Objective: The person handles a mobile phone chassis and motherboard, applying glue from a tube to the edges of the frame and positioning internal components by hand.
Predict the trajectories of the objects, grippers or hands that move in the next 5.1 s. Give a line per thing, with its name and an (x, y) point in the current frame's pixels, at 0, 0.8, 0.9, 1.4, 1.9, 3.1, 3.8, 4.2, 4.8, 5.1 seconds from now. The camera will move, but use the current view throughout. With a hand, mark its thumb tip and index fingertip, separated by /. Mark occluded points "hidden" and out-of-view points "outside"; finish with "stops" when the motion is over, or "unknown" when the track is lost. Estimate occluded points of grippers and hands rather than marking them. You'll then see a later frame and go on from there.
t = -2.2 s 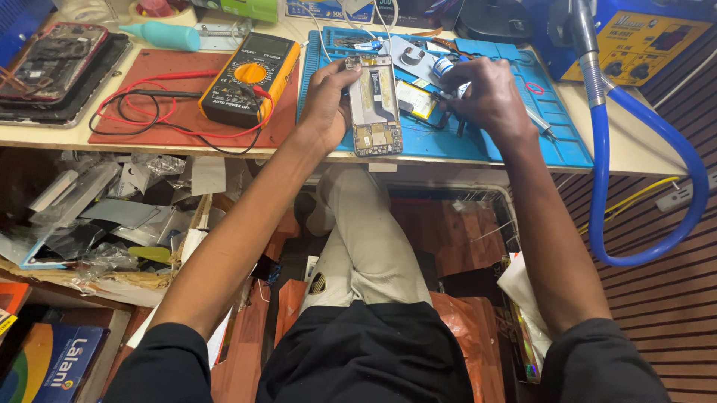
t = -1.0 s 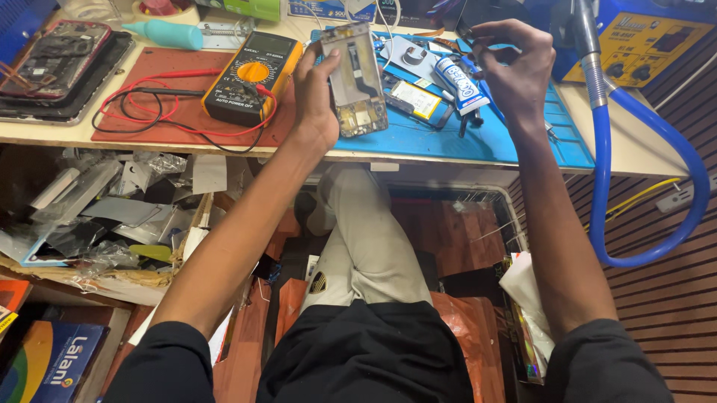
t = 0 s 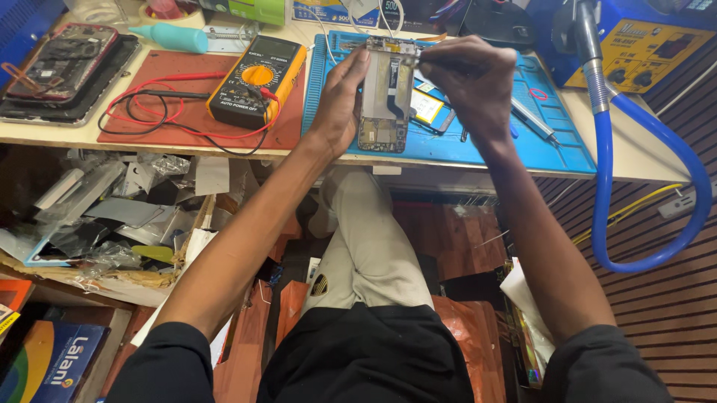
phone chassis with motherboard: (388, 95) (402, 100) (400, 101) (396, 127) stops
left hand: (364, 56)/(383, 49) (394, 46)/(414, 25) (393, 54)/(415, 37) (398, 80)/(411, 70) (395, 79)/(404, 83) (401, 82)/(410, 80) (391, 78)/(412, 74) (390, 76)/(402, 79) stops
right hand: (422, 69)/(425, 51) (422, 43)/(422, 26) (419, 48)/(418, 35) (417, 75)/(408, 58) (422, 81)/(411, 59) (421, 86)/(417, 68) (420, 85)/(418, 65) stops

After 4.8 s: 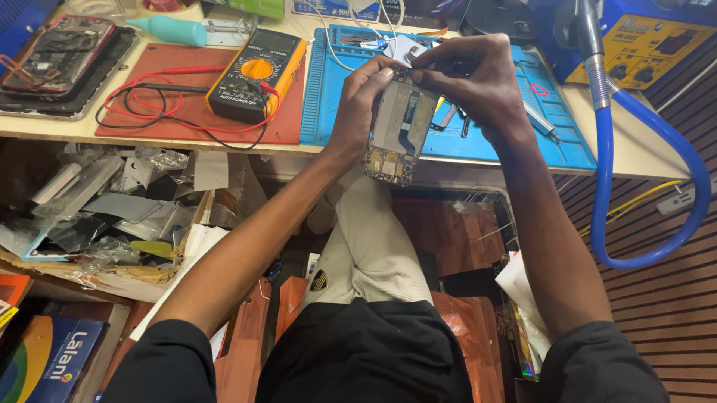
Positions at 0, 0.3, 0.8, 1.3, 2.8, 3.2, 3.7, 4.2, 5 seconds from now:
phone chassis with motherboard: (401, 129) (402, 128) (400, 129) (399, 134) (364, 102) (384, 110) (366, 104) (342, 100) (340, 93)
blue and white glue tube: (463, 67) (463, 67) (463, 67) (463, 67) (463, 67) (476, 74) (464, 61) (447, 55) (447, 55)
left hand: (388, 70)/(407, 73) (387, 71)/(404, 73) (389, 69)/(404, 75) (387, 75)/(403, 79) (354, 55)/(357, 54) (368, 58)/(374, 61) (357, 51)/(363, 59) (340, 40)/(343, 54) (330, 41)/(337, 43)
right hand: (417, 79)/(416, 60) (418, 78)/(417, 60) (418, 78)/(416, 62) (419, 87)/(415, 65) (484, 78)/(470, 66) (499, 98)/(493, 75) (473, 87)/(470, 65) (419, 106)/(418, 95) (437, 83)/(432, 71)

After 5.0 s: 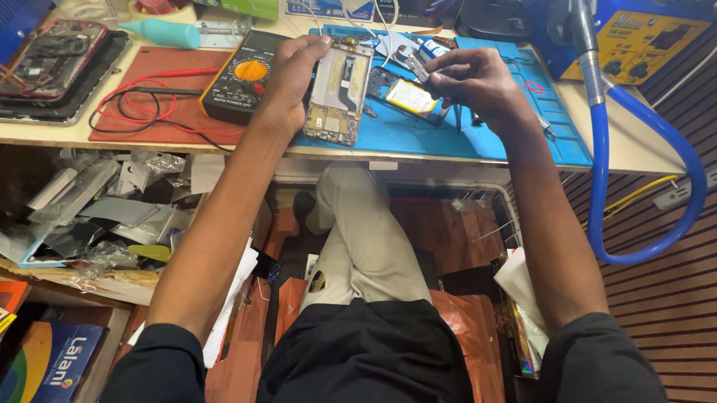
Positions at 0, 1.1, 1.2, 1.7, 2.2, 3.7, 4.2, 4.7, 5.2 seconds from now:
phone chassis with motherboard: (337, 93) (379, 132) (375, 134) (343, 104) (328, 84) (333, 91) (365, 129) (371, 130) (369, 125)
small dark phone component strip: (416, 65) hidden hidden (423, 104) hidden hidden hidden hidden hidden
left hand: (327, 41)/(334, 44) (381, 74)/(389, 85) (389, 76)/(395, 91) (346, 45)/(350, 54) (322, 34)/(327, 27) (333, 33)/(341, 33) (372, 88)/(380, 82) (377, 83)/(378, 82) (370, 76)/(376, 74)
right hand: (434, 83)/(429, 71) (409, 83)/(406, 75) (410, 86)/(405, 78) (413, 75)/(404, 59) (418, 126)/(415, 99) (412, 120)/(417, 115) (413, 115)/(403, 111) (413, 122)/(417, 117) (410, 120)/(410, 113)

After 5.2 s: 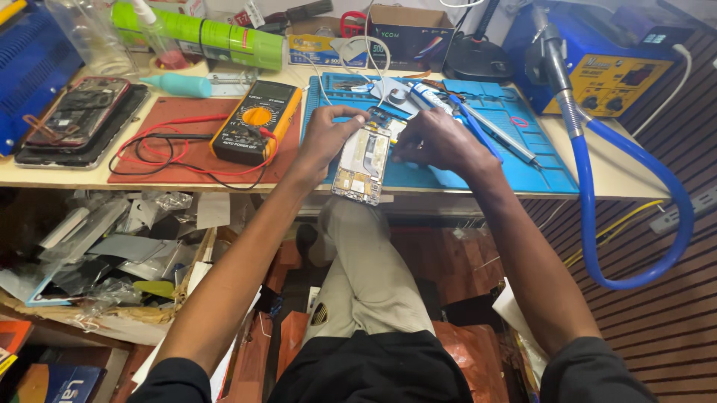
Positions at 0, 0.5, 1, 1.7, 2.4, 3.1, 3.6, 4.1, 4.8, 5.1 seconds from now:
left hand: (362, 119)/(368, 118) (362, 123)/(368, 123) (351, 101)/(370, 118) (354, 117)/(353, 110) (361, 125)/(364, 115) (367, 131)/(371, 115) (366, 132)/(370, 115) (367, 133)/(370, 122) stops
right hand: (400, 158)/(399, 151) (404, 158)/(406, 152) (403, 158)/(408, 150) (406, 158)/(405, 153) (403, 162)/(407, 151) (401, 164)/(404, 152) (409, 144)/(411, 134) (389, 136)/(394, 137) (389, 138)/(394, 137) (392, 133)/(392, 128)

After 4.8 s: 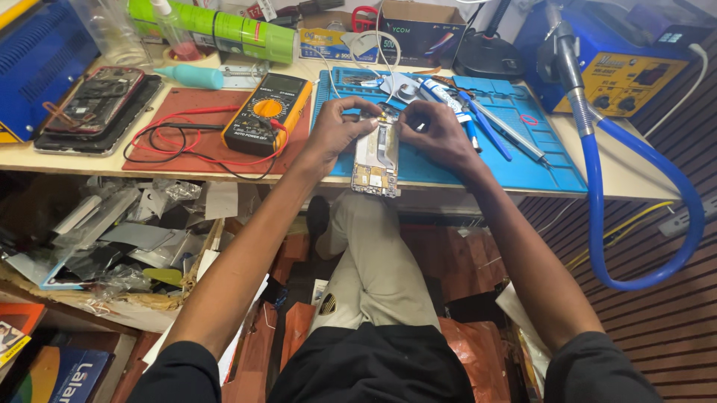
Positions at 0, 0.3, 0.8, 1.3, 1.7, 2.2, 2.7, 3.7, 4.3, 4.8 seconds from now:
phone chassis with motherboard: (376, 154) (377, 155) (391, 151) (398, 149) (395, 144) (396, 144) (397, 146) (395, 151) (395, 153) (388, 148)
left hand: (375, 125)/(378, 114) (376, 125)/(380, 113) (383, 123)/(385, 101) (384, 132)/(391, 97) (380, 126)/(382, 91) (383, 129)/(381, 83) (387, 126)/(388, 102) (386, 125)/(387, 124) (385, 127)/(385, 124) (369, 117)/(368, 93)
right hand: (397, 130)/(402, 129) (400, 125)/(400, 119) (405, 110)/(402, 97) (411, 104)/(408, 96) (435, 82)/(430, 73) (435, 82)/(437, 68) (437, 86)/(438, 69) (433, 94)/(429, 64) (397, 123)/(393, 116) (399, 114)/(400, 104)

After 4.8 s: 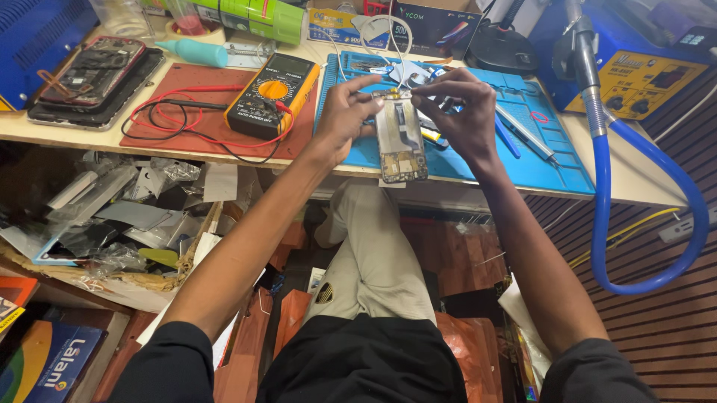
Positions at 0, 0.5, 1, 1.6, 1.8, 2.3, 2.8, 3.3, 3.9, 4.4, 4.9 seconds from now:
phone chassis with motherboard: (400, 137) (395, 83) (410, 85) (401, 81) (403, 79) (407, 76) stops
left hand: (382, 103)/(382, 77) (358, 89)/(344, 60) (375, 95)/(380, 54) (367, 79)/(367, 61) (372, 86)/(372, 61) (369, 83)/(373, 66) (365, 87)/(377, 57) (365, 91)/(377, 58) (368, 107)/(378, 56) stops
right hand: (415, 101)/(416, 89) (426, 82)/(425, 73) (434, 77)/(436, 63) (404, 100)/(405, 83) (406, 98)/(407, 87) (402, 100)/(404, 90) (401, 101)/(403, 91) stops

